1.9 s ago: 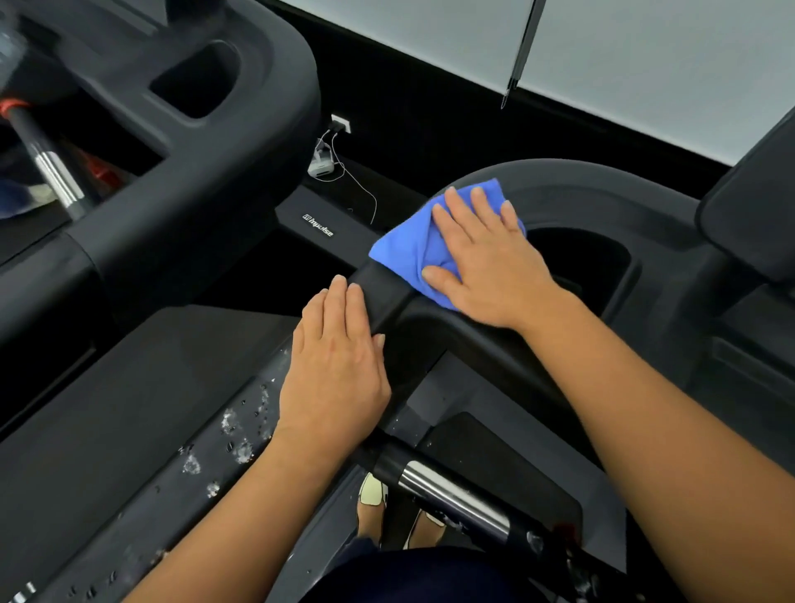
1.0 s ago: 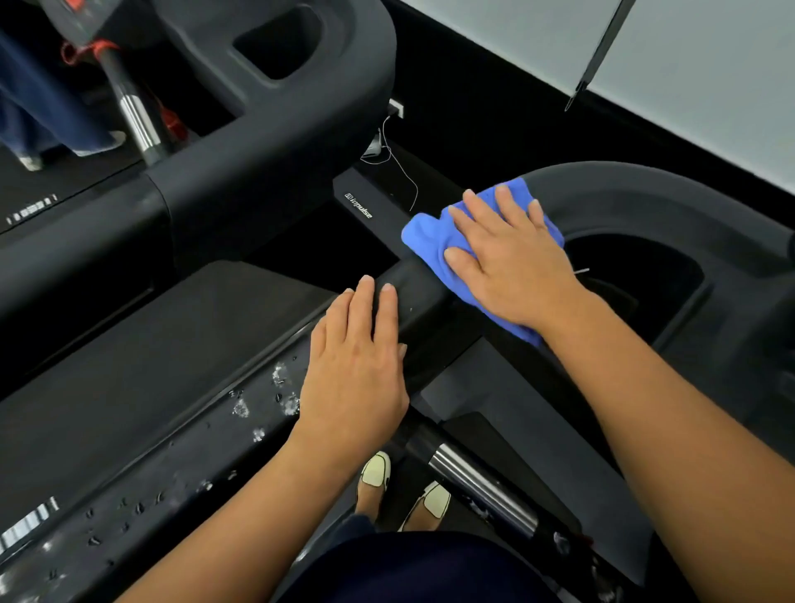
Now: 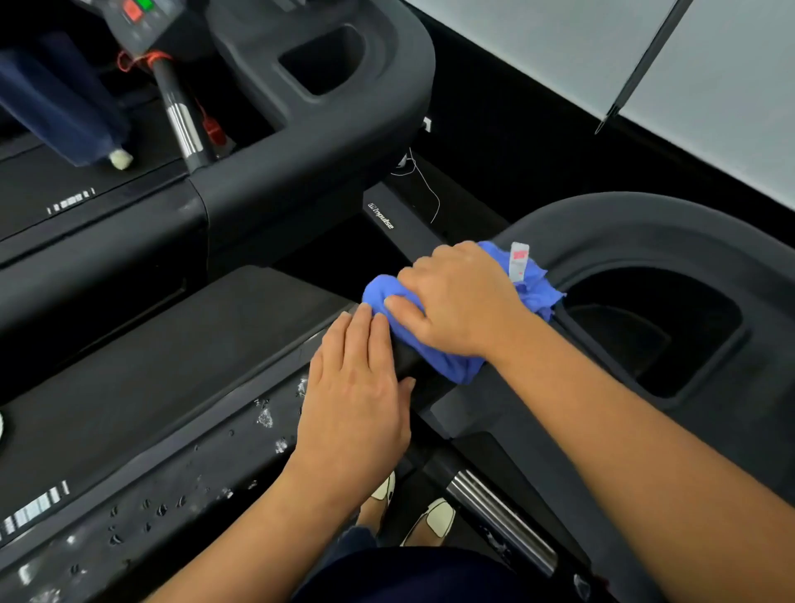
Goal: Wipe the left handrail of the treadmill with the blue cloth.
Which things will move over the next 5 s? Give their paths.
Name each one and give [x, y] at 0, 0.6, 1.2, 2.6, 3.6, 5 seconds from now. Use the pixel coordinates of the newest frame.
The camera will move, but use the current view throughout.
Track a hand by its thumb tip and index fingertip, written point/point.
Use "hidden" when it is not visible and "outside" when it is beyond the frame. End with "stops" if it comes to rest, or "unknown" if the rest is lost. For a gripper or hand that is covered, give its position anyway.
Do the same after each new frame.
blue cloth: [462, 306] [483, 295] [456, 319] [384, 361] [353, 395] [297, 429]
left hand: [400, 390]/[368, 326] [401, 377]/[353, 334] [400, 378]/[349, 325] [294, 460]/[248, 406] [294, 461]/[250, 400] [269, 498]/[197, 391]
right hand: [399, 290]/[434, 298] [439, 284]/[454, 278] [392, 288]/[424, 303] [354, 355]/[364, 330] [295, 368]/[333, 372] [224, 416]/[273, 411]

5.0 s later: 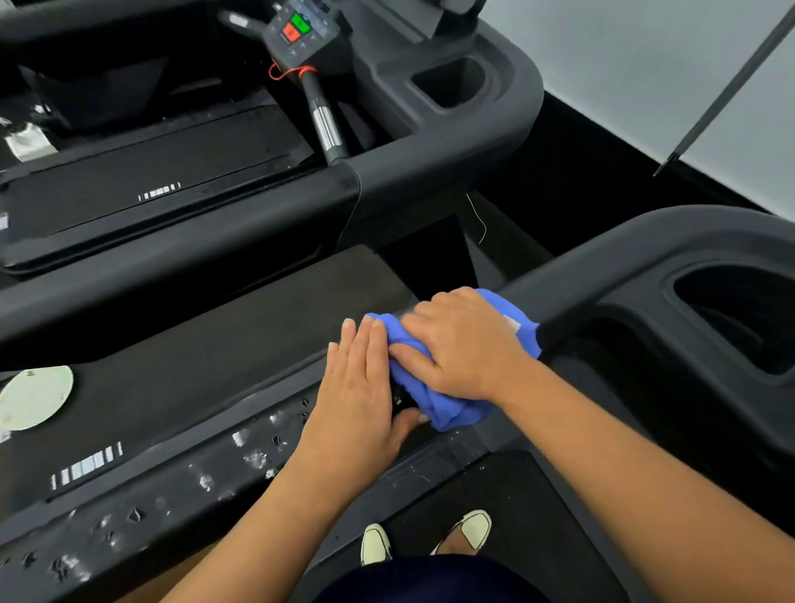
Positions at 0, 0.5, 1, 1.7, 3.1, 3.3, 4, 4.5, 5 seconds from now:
blue cloth: [452, 357] [460, 348] [468, 348] [442, 353] [444, 365] [397, 380] [406, 382] [394, 381] [391, 385]
left hand: [435, 405]/[379, 313] [443, 443]/[378, 310] [431, 422]/[392, 322] [370, 451]/[359, 369] [374, 440]/[342, 351] [374, 440]/[336, 345] [339, 460]/[294, 388] [335, 468]/[292, 395] [334, 474]/[292, 394]
right hand: [396, 338]/[428, 343] [445, 338]/[455, 317] [457, 311]/[471, 308] [436, 334]/[448, 319] [423, 318]/[452, 337] [363, 371]/[388, 371] [375, 334]/[413, 353] [375, 348]/[401, 354] [373, 376]/[385, 343]

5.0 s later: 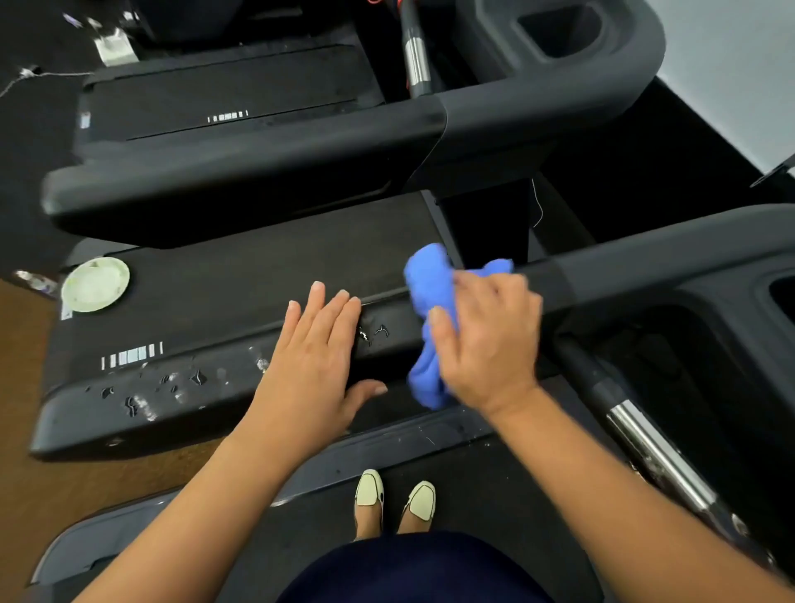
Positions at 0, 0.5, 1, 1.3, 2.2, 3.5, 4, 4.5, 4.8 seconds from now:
blue cloth: [448, 318] [421, 324] [407, 328] [415, 325] [361, 345] [341, 335] [342, 344] [334, 345] [365, 331]
left hand: [374, 392]/[348, 310] [376, 391]/[348, 304] [379, 388]/[359, 299] [378, 386]/[356, 295] [312, 394]/[305, 298] [279, 397]/[261, 318] [281, 402]/[263, 323] [281, 407]/[271, 324] [276, 411]/[268, 323]
right hand: [435, 304]/[449, 278] [402, 314]/[410, 288] [386, 329]/[393, 298] [395, 301]/[407, 300] [337, 282]/[353, 310] [330, 328]/[355, 314] [335, 343]/[364, 310] [332, 337]/[359, 309] [356, 317]/[378, 309]

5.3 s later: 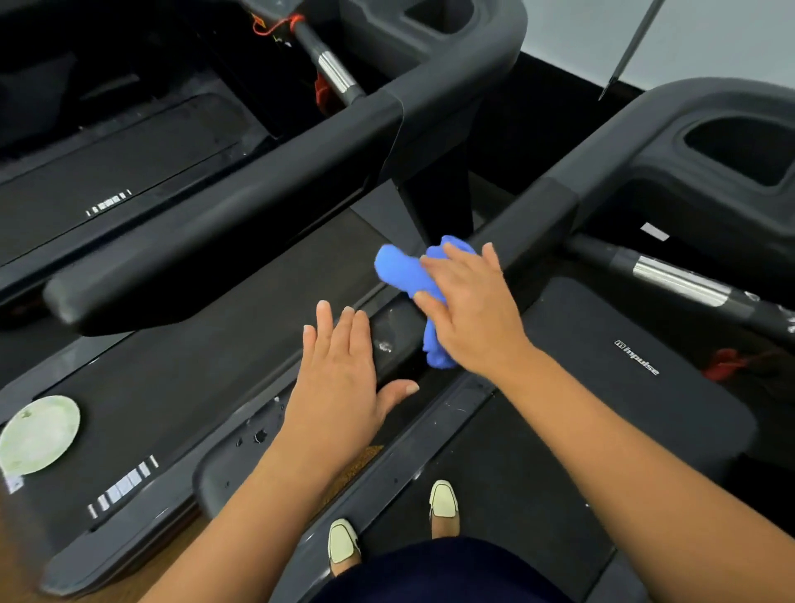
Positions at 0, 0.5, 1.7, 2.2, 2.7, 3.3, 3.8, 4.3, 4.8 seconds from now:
blue cloth: [431, 291] [405, 314] [358, 355] [373, 346] [396, 329] [382, 336] [472, 281] [429, 350] [410, 349]
left hand: [418, 374]/[360, 302] [388, 386]/[350, 313] [344, 437]/[325, 360] [334, 445]/[318, 368] [335, 445]/[315, 371] [337, 446]/[319, 372] [334, 448]/[316, 362] stops
right hand: [423, 288]/[428, 267] [398, 317]/[405, 293] [345, 361]/[358, 331] [367, 344]/[384, 313] [391, 326]/[407, 303] [372, 340]/[389, 313] [476, 269]/[494, 241] [432, 334]/[483, 322] [424, 321]/[468, 302]

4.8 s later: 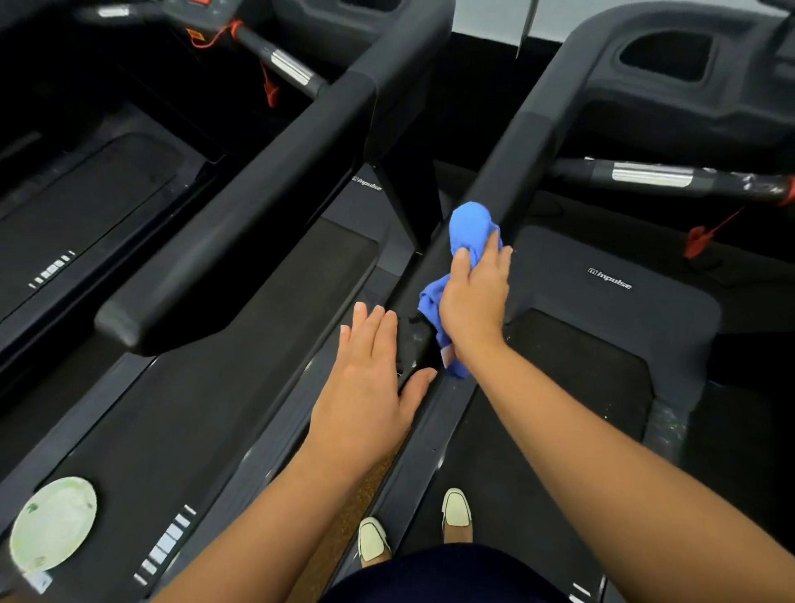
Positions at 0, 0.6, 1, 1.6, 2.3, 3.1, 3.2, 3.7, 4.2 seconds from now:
blue cloth: [458, 281] [436, 271] [423, 283] [465, 229] [406, 306] [399, 318] [403, 334] [426, 346] [423, 393]
left hand: [434, 366]/[391, 303] [422, 385]/[380, 317] [420, 386]/[363, 309] [419, 385]/[370, 315] [421, 385]/[364, 308] [432, 402]/[361, 302] [439, 407]/[364, 306] [390, 398]/[365, 337] [383, 387]/[368, 333]
right hand: [468, 249]/[497, 226] [418, 248]/[433, 266] [409, 266]/[430, 274] [436, 193]/[460, 212] [383, 290]/[411, 302] [382, 318]/[396, 304] [390, 339]/[389, 307] [425, 349]/[448, 299] [429, 354]/[414, 358]

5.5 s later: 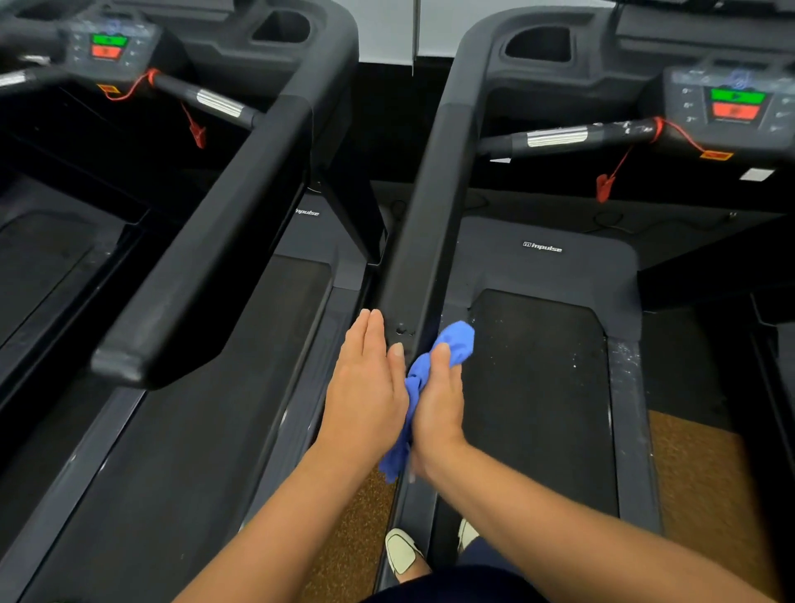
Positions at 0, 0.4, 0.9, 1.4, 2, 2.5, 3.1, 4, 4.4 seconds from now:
blue cloth: [425, 387] [436, 338] [421, 324] [426, 356] [409, 317] [392, 349] [402, 355] [397, 365] [400, 362]
left hand: [395, 342]/[374, 303] [394, 346]/[372, 307] [393, 345]/[370, 310] [388, 340]/[370, 304] [365, 315]/[359, 295] [347, 344]/[337, 293] [424, 364]/[387, 323] [411, 312]/[375, 293] [432, 326]/[399, 266]
right hand: [437, 344]/[416, 348] [434, 311]/[419, 315] [416, 311]/[431, 267] [427, 329]/[425, 318] [394, 290]/[396, 281] [423, 301]/[403, 284] [442, 323]/[438, 283] [427, 299]/[451, 257] [426, 298]/[449, 258]

